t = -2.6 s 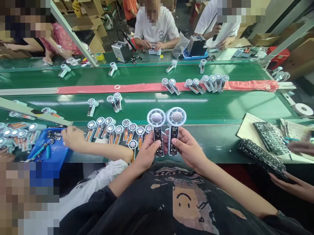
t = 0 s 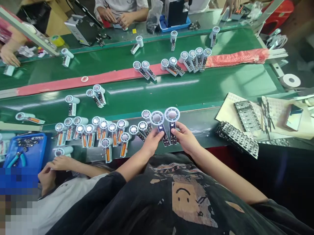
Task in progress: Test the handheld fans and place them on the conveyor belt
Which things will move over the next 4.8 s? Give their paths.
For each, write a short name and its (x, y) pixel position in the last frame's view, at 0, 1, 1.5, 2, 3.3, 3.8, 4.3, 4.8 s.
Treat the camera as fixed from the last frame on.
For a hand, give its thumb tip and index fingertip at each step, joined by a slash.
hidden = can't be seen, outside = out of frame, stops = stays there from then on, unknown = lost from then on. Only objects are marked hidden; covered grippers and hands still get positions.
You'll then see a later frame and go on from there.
light blue handheld fan with exposed circuit board: (159, 125) (164, 130) stops
light blue handheld fan with exposed circuit board: (172, 123) (178, 128) hidden hidden hidden (179, 126) stops
light blue handheld fan with exposed circuit board: (93, 97) (93, 97) (101, 100) (86, 101) (153, 139) (140, 163) (121, 162) (123, 152)
light blue handheld fan with exposed circuit board: (100, 93) (100, 93) (100, 93) (106, 96) (186, 162) (152, 194) (115, 197) (117, 177)
left hand: (164, 131)/(165, 128) (113, 110)/(115, 110) (109, 99)/(110, 100) (101, 106)/(100, 108) (161, 143)/(152, 128) (152, 163)/(143, 148) (135, 165)/(130, 148) (135, 158)/(136, 143)
right hand: (170, 131)/(170, 124) (178, 120)/(178, 117) (117, 105)/(118, 104) (111, 99)/(115, 101) (173, 140)/(170, 122) (158, 159)/(156, 142) (141, 163)/(145, 142) (141, 157)/(149, 138)

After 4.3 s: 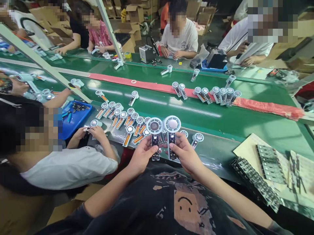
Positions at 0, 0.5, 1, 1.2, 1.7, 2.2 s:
light blue handheld fan with exposed circuit board: (155, 136) (158, 130) (161, 126) (162, 127) (159, 131) (149, 157)
light blue handheld fan with exposed circuit board: (172, 134) (174, 130) (176, 127) (176, 126) (174, 130) (179, 162)
left hand: (159, 145)/(155, 135) (161, 141)/(161, 134) (163, 138)/(163, 132) (164, 138)/(163, 133) (162, 142)/(160, 136) (148, 164)/(147, 161)
right hand: (168, 144)/(171, 134) (168, 140)/(175, 132) (169, 138)/(177, 131) (170, 138)/(177, 132) (168, 141)/(174, 133) (178, 170)/(178, 166)

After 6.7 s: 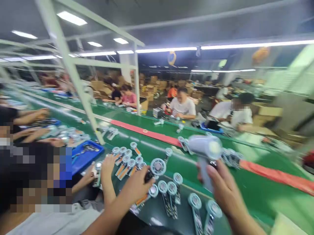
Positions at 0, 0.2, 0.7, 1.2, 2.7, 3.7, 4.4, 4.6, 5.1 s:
light blue handheld fan with exposed circuit board: (155, 170) (156, 171) (154, 170) (155, 173) (155, 177) (152, 175) (157, 175) stops
light blue handheld fan with exposed circuit board: (209, 157) (188, 160) (182, 173) (172, 180) (171, 183) (168, 181) (173, 181) (174, 180) (172, 179)
left hand: (153, 180)/(153, 170) (157, 181)/(156, 172) (156, 176)/(156, 171) (155, 181)/(155, 174) (155, 184)/(153, 176) (150, 184)/(151, 174) (154, 183)/(154, 175) (154, 188)/(155, 175) (156, 186)/(156, 172)
right hand: (199, 164)/(194, 157) (187, 172)/(187, 159) (176, 184)/(181, 173) (165, 191)/(172, 179) (165, 189)/(170, 183) (163, 189)/(169, 180) (168, 188)/(174, 182) (168, 189)/(175, 182) (165, 190)/(172, 179)

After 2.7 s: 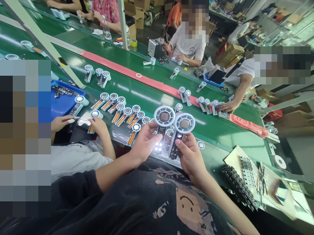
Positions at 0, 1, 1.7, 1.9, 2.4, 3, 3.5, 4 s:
right hand: (175, 139)/(179, 132) (175, 140)/(178, 131) (182, 139)/(184, 132) (182, 140)/(185, 132) (176, 140)/(181, 129) (177, 141)/(182, 131) stops

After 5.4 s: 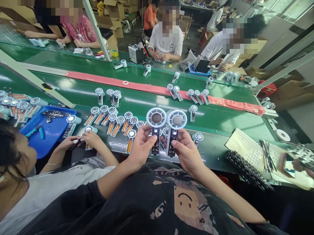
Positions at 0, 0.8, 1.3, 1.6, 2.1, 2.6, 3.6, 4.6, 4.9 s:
light blue handheld fan with exposed circuit board: (156, 129) (155, 130) (156, 130) (158, 130) (155, 131) (155, 130) (191, 132) (195, 130) (192, 130)
light blue handheld fan with exposed circuit board: (175, 130) (175, 131) (176, 132) (178, 132) (175, 132) (174, 132) (211, 132) (217, 130) (215, 129)
left hand: (158, 134)/(152, 128) (158, 136)/(151, 129) (159, 137)/(152, 130) (159, 136)/(154, 129) (157, 138)/(151, 130) (157, 141)/(152, 131) (198, 143)/(185, 132) (202, 142)/(188, 129) (200, 142)/(185, 130)
right hand: (170, 141)/(173, 129) (172, 142)/(174, 130) (172, 143)/(175, 131) (174, 143)/(176, 131) (170, 144)/(173, 132) (171, 144)/(173, 133) (212, 142)/(206, 132) (219, 140)/(209, 130) (217, 140)/(206, 129)

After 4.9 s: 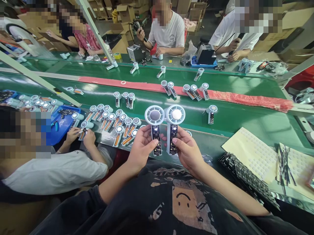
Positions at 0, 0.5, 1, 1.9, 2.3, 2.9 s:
light blue handheld fan with exposed circuit board: (175, 127) (171, 125) (171, 125) (171, 128) (171, 129) (169, 131)
right hand: (171, 137)/(169, 126) (168, 136)/(166, 125) (169, 136)/(168, 124) (167, 139)/(166, 127) (169, 141)/(167, 128) (165, 142)/(165, 129)

